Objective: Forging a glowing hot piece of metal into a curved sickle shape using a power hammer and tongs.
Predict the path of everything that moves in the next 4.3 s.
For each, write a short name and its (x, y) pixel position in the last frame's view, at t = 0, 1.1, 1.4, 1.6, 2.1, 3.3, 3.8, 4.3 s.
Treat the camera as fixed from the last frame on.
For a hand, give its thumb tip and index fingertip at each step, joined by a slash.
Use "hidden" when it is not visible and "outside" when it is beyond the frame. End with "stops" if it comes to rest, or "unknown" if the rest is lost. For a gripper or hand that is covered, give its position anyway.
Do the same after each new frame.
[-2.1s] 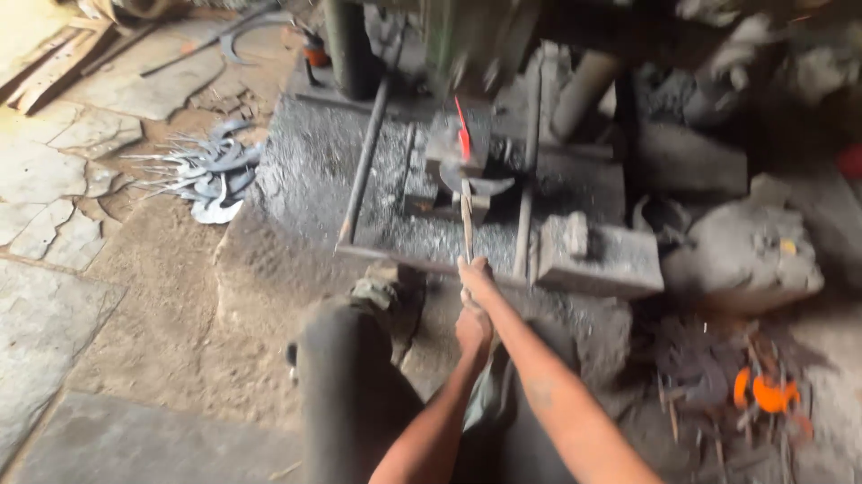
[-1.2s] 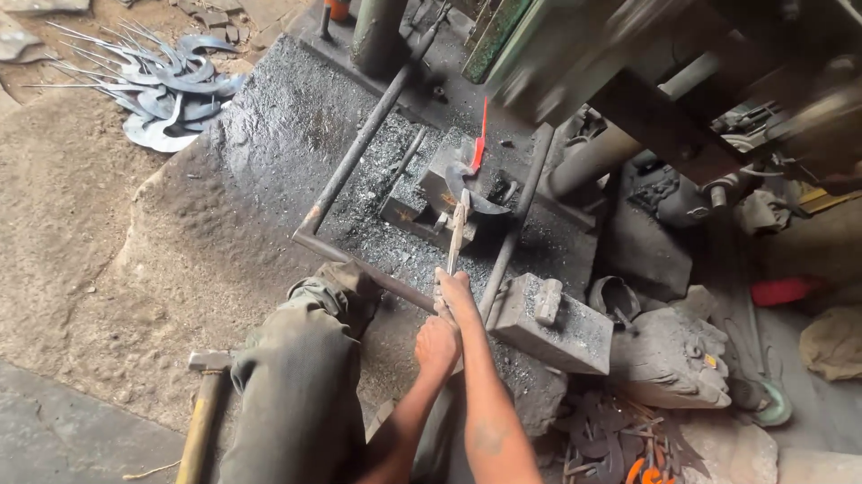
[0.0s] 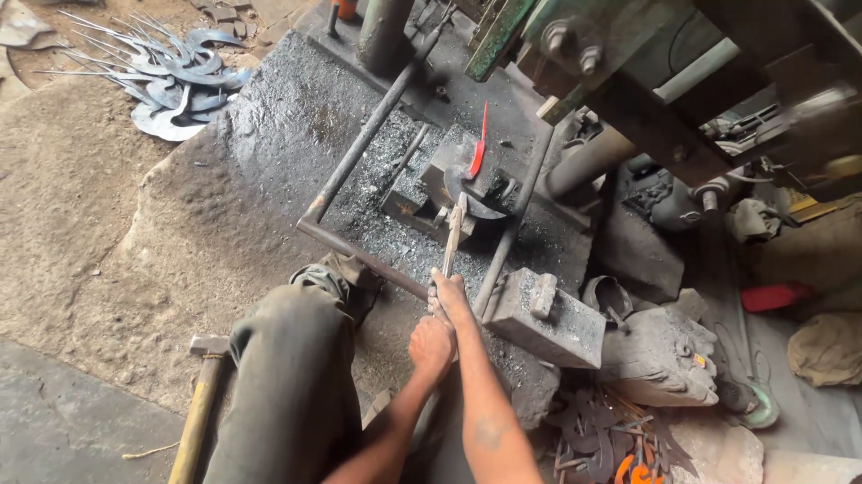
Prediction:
long metal tongs: (451, 247) (449, 299) (416, 306) (382, 247) (387, 273) (451, 392) (441, 385) outside
sickle blade with thin red-hot tang: (459, 180) (460, 220) (405, 212) (350, 135) (179, 75) hidden hidden hidden
left hand: (438, 309)/(435, 331) (450, 373)/(441, 375) (494, 401)/(483, 395) (468, 418)/(462, 421) (442, 417)/(436, 419) (430, 307)/(413, 300) (445, 303)/(433, 297) (523, 337)/(501, 343)
right hand: (432, 269)/(431, 283) (429, 328)/(430, 343) (411, 346)/(419, 358) (374, 281)/(387, 294) (378, 284)/(380, 287) (443, 377)/(441, 382) (433, 374)/(432, 377) outside/(627, 463)

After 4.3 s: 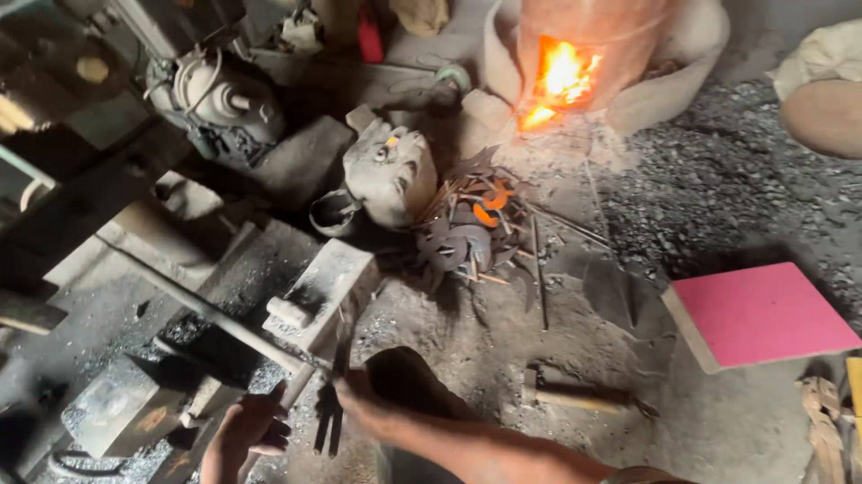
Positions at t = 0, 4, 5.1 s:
long metal tongs: (338, 370) (300, 329) (225, 390)
sickle blank with thick glowing orange tang: hidden (307, 162) (140, 361)
left hand: (281, 396)/(290, 416) (323, 439)/(299, 438) (281, 420)/(309, 432)

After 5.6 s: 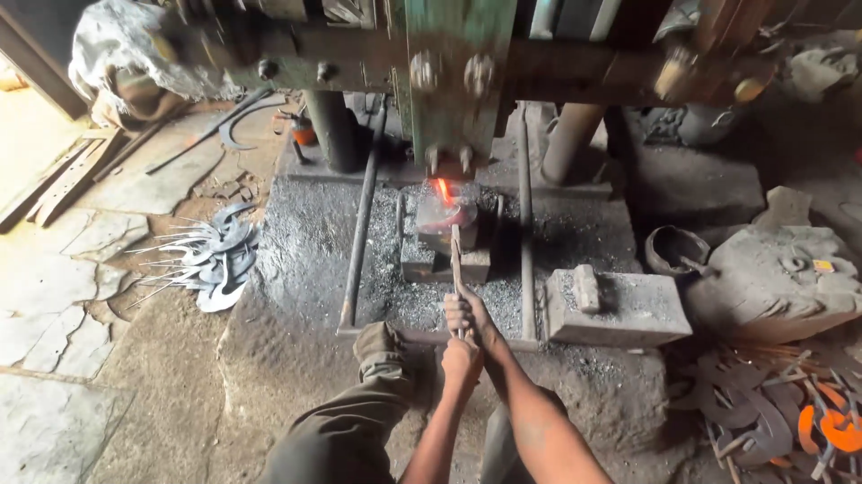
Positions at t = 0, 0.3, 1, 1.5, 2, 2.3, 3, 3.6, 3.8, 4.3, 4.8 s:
long metal tongs: (457, 273) (457, 273) (458, 270) (465, 277) (465, 289) (469, 293) (475, 310) stops
sickle blank with thick glowing orange tang: (455, 211) (453, 208) (452, 217) (466, 213) (463, 220) (468, 226) (472, 236) (469, 227) (468, 226) (478, 235) (468, 224)
left hand: (471, 332)/(467, 351) (477, 334)/(471, 351) (472, 331)/(465, 343) (482, 338)/(478, 352) (486, 353)/(481, 364) (485, 361)/(479, 368) (487, 375)/(490, 396) (490, 374)/(500, 405) (487, 374)/(501, 402) (483, 372)/(478, 390) (487, 376)/(505, 403)
right hand: (460, 283)/(461, 302) (465, 285)/(458, 302) (461, 281)/(458, 297) (470, 290)/(466, 304) (471, 302)/(468, 319) (473, 309)/(473, 326) (471, 330)/(475, 347) (470, 337)/(480, 355) (468, 335)/(478, 353) (475, 322)/(474, 340) (467, 339)/(477, 357)

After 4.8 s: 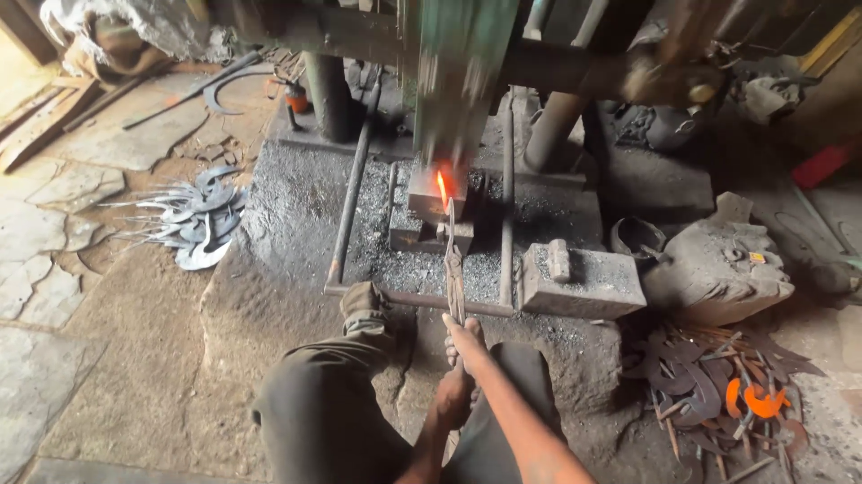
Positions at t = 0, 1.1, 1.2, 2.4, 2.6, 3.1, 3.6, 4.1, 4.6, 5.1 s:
left hand: (459, 353)/(474, 378) (471, 391)/(468, 368) (474, 387)/(465, 356) (463, 359)/(462, 357) (455, 336)/(457, 360) (457, 353)/(460, 361) (455, 345)/(463, 370) (452, 348)/(458, 370) (452, 350)/(463, 374) (446, 349)/(441, 366)
right hand: (442, 315)/(451, 333) (441, 313)/(450, 330) (443, 311)/(452, 329) (436, 303)/(447, 318) (443, 291)/(445, 309) (442, 299)/(442, 315) (439, 304)/(447, 318) (442, 298)/(444, 315) (437, 310)/(448, 320) (441, 303)/(437, 317)

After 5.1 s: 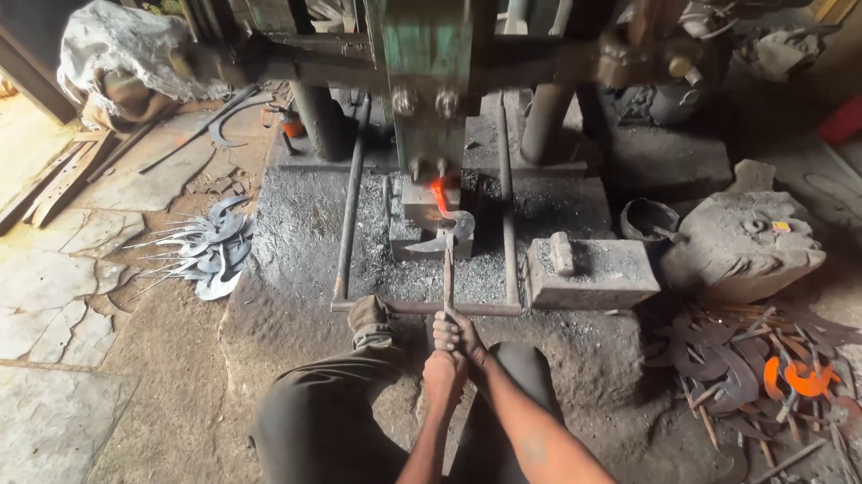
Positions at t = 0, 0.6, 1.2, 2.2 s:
left hand: (458, 349)/(455, 366) (459, 351)/(476, 368) (459, 349)/(466, 372) (455, 347)/(452, 365)

